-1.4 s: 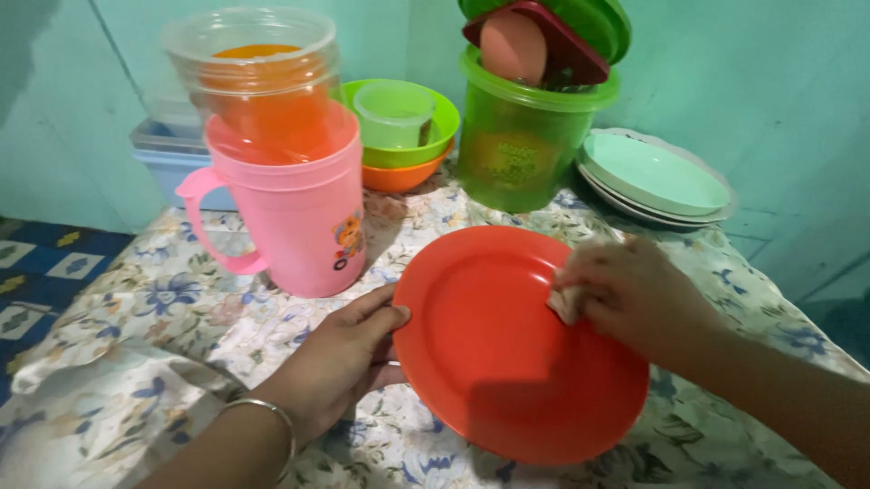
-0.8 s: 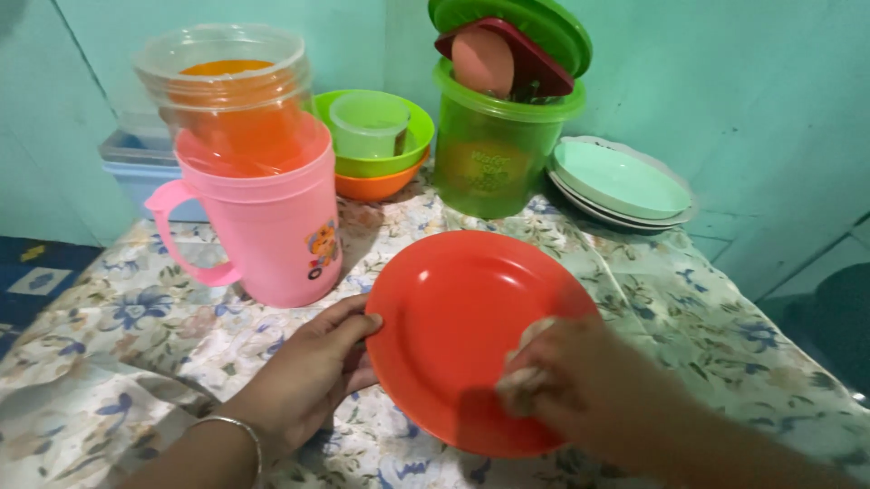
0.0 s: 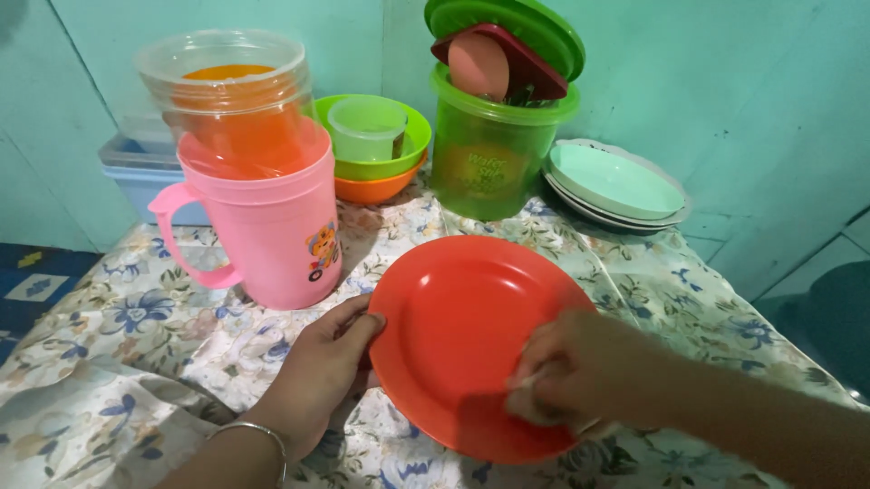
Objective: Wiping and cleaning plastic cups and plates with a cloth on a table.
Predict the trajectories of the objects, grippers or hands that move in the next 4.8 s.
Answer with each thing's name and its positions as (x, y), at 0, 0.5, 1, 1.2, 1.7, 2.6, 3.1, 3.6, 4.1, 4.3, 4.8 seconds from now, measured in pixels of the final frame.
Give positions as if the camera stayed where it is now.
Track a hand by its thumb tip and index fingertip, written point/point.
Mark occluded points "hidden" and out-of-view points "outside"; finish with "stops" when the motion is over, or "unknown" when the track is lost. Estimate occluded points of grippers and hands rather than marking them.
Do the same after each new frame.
crumpled beige cloth: (533, 397) (430, 314) (516, 318) (444, 306) (528, 318) (391, 297) (559, 391) (490, 271) (459, 381) (395, 307) (417, 381)
left hand: (378, 313)/(395, 305) (381, 312)/(396, 304) (381, 310)/(396, 301) (381, 315)/(397, 301) (380, 306)/(395, 298) (351, 281)/(391, 317) (378, 312)/(397, 300) (390, 316)/(408, 300) (378, 312)/(397, 301) (355, 288)/(401, 308) (359, 288)/(407, 306)
right hand: (535, 390)/(522, 392) (439, 311)/(422, 300) (521, 320)/(509, 284) (450, 315)/(429, 282) (554, 331)/(522, 314) (403, 300)/(374, 266) (586, 415)/(555, 401) (507, 275)/(480, 253) (472, 399)/(449, 362) (410, 319)/(394, 285) (439, 398)/(406, 355)

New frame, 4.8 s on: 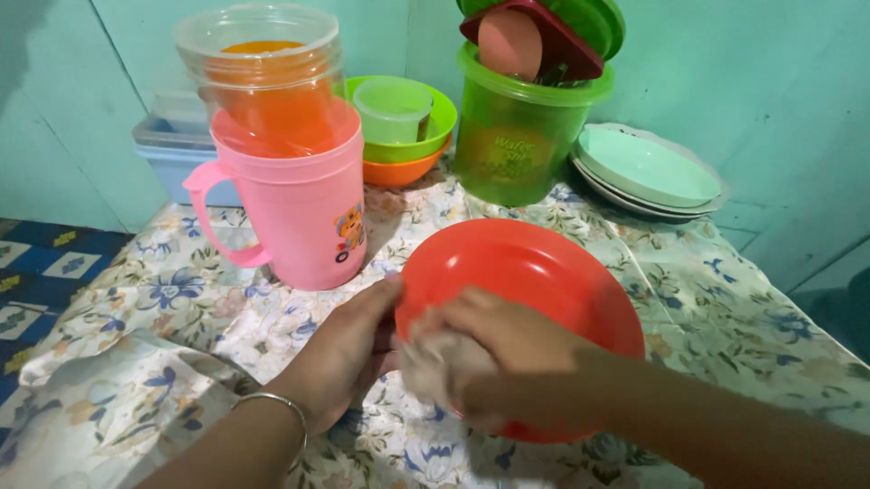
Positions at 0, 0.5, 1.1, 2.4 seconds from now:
crumpled beige cloth: (439, 367) (523, 268) (579, 284) (497, 278)
left hand: (383, 273)/(429, 293) (405, 302)/(422, 284) (406, 302)/(424, 285) (406, 292)/(423, 279)
right hand: (461, 385)/(429, 341) (542, 272)/(522, 250) (604, 316)/(597, 295) (513, 280)/(502, 257)

